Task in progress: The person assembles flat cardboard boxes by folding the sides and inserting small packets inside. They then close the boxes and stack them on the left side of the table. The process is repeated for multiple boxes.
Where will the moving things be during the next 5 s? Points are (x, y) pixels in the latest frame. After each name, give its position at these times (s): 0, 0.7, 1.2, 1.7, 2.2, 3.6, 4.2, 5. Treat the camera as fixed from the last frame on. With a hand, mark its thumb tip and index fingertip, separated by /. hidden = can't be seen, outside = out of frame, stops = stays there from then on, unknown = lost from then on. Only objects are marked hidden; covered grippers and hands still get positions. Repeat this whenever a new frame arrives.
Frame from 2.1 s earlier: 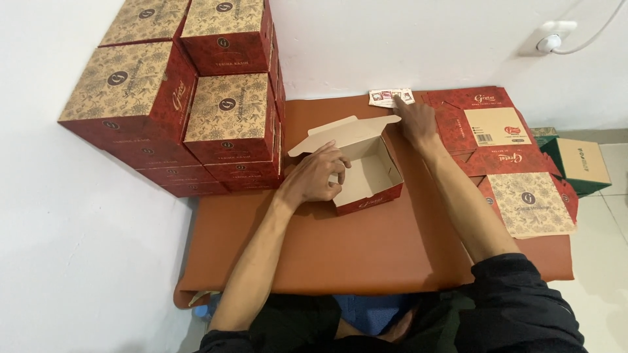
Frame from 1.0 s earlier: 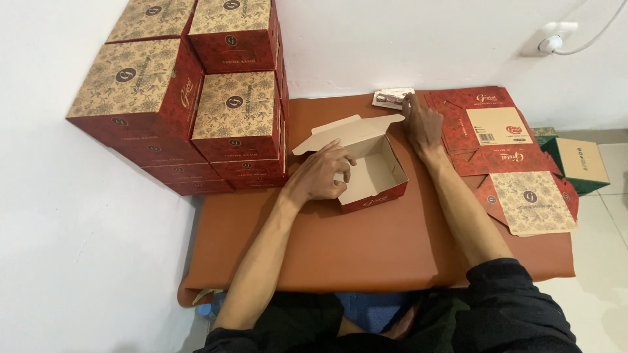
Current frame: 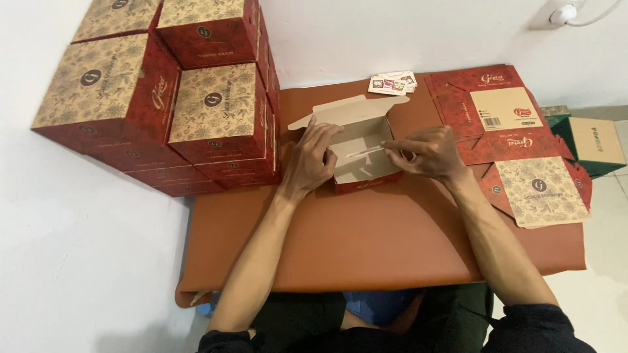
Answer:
small white printed packet: (365, 152) (395, 166) (395, 166) (395, 166) (395, 166) (395, 166) (395, 166) hidden
left hand: (328, 150)/(344, 130) (315, 134)/(317, 121) (318, 126)/(315, 116) (328, 136)/(312, 118) (322, 128)/(282, 101) (327, 137)/(327, 111) (328, 149)/(333, 119) (354, 164)/(365, 144)
right hand: (388, 146)/(390, 148) (393, 128)/(388, 100) (413, 111)/(408, 105) (397, 122)/(412, 94) (419, 111)/(434, 93) (405, 133)/(405, 102) (400, 146)/(395, 121) (376, 170)/(365, 139)

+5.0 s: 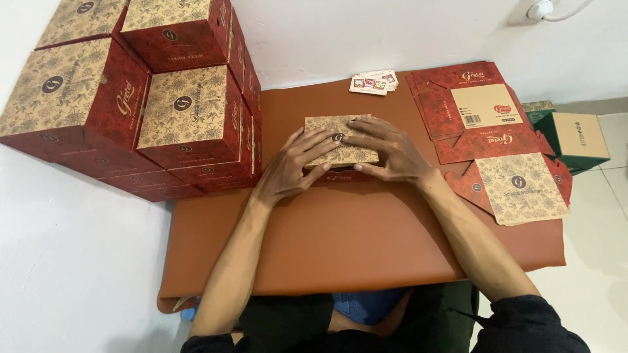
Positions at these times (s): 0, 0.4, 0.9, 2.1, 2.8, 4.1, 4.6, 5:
red and tan cardboard box: (341, 150) (340, 150) (341, 149) (346, 141) (351, 137) (253, 122) (174, 99) (139, 92)
left hand: (331, 165)/(342, 145) (330, 169)/(340, 148) (327, 164)/(340, 148) (334, 176)/(313, 118) (339, 171)/(304, 106) (320, 148)/(316, 128) (301, 114)/(289, 92) (277, 113)/(260, 90)
right hand: (355, 171)/(343, 140) (356, 175)/(340, 145) (360, 163)/(341, 144) (359, 163)/(349, 132) (373, 141)/(361, 121) (285, 142)/(301, 105) (247, 167)/(219, 124) (195, 155)/(165, 116)

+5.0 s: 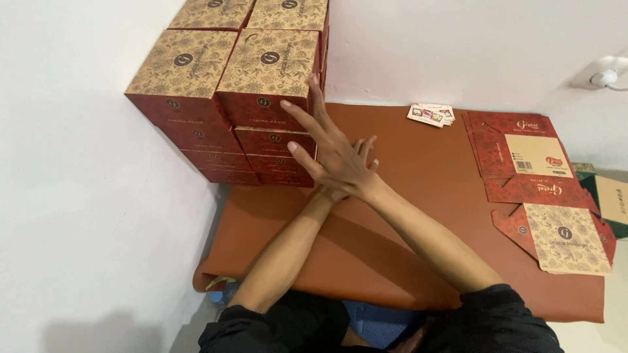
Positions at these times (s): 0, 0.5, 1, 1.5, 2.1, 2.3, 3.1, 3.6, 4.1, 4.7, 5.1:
red and tan cardboard box: (269, 78) (285, 73) stops
flat red and tan box blank: (542, 189) (542, 189) (550, 188) (548, 185) (546, 180) (549, 180) (483, 150) (462, 157) (458, 153) (398, 144) (405, 148)
left hand: (347, 123)/(339, 99) (382, 160)/(384, 136) (378, 163)/(379, 141) (376, 160)/(377, 141) (375, 161)/(377, 141) (375, 162)/(377, 141) (373, 152)/(386, 137) (392, 172)/(393, 150) (399, 187)/(390, 154) (363, 158)/(345, 133) (364, 154)/(341, 120)
right hand: (290, 142)/(281, 103) (458, 133)/(466, 121) (484, 156)/(488, 155) (506, 151)/(503, 147) (509, 139)/(503, 141) (521, 133)/(511, 134) (559, 128)/(527, 100) (540, 142)/(511, 118) (528, 140)/(499, 118) (432, 165)/(444, 130) (432, 174)/(442, 140)

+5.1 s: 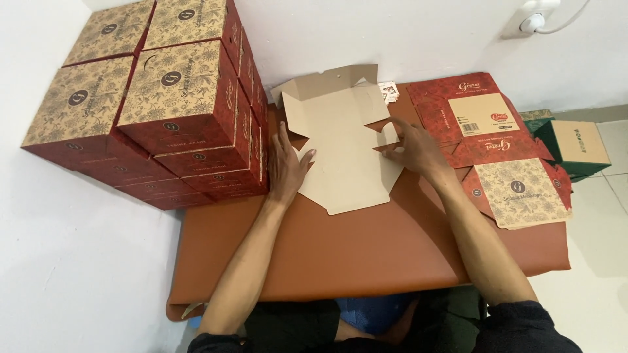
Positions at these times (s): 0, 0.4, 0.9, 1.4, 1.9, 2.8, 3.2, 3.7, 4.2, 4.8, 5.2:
left hand: (313, 151)/(282, 122) (317, 151)/(290, 121) (314, 152)/(287, 126) (341, 168)/(342, 149) (348, 180)/(351, 178) (349, 180)/(353, 176) (313, 157)/(310, 162) (312, 144)/(319, 140) (320, 168)/(326, 153) (313, 189)/(318, 186) (317, 208)/(320, 200)
right hand: (383, 158)/(386, 121) (375, 138)/(366, 130) (372, 174)/(356, 159) (371, 172)/(365, 166) (374, 170)/(368, 166) (384, 204)/(368, 182) (369, 186)/(366, 178) (369, 186)/(366, 177) (346, 176)/(368, 174) stops

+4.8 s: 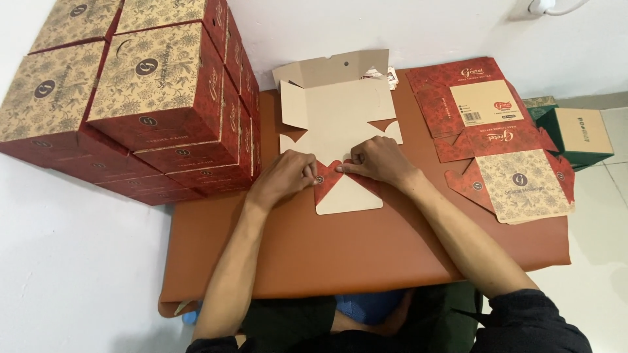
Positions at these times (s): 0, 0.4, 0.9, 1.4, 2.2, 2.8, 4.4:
left hand: (308, 183)/(312, 180) (312, 204)/(314, 195) (340, 195)/(343, 171) (323, 183)/(332, 162) (342, 228)/(333, 200) (347, 209)/(333, 196) (339, 215)/(334, 197)
right hand: (343, 170)/(362, 169) (343, 169)/(363, 169) (340, 168)/(364, 168) (345, 159)/(354, 156) (381, 174)/(386, 176) (367, 209)/(374, 188) (360, 191)/(373, 181)

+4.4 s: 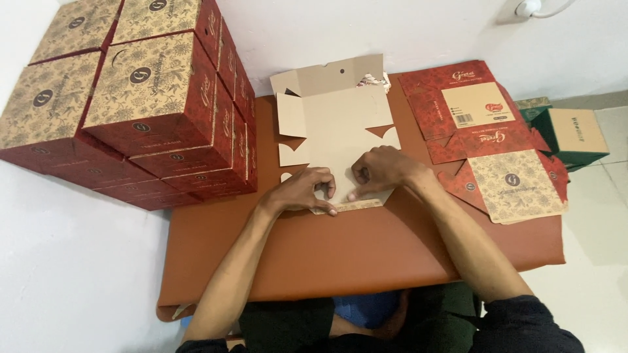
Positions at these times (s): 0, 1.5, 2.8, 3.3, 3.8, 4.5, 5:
right hand: (354, 194)/(367, 183) (378, 133)/(387, 126) (355, 146)/(353, 141) (359, 143)/(336, 146) (356, 144)/(344, 139) (367, 151)/(357, 114) (379, 146)/(371, 140)

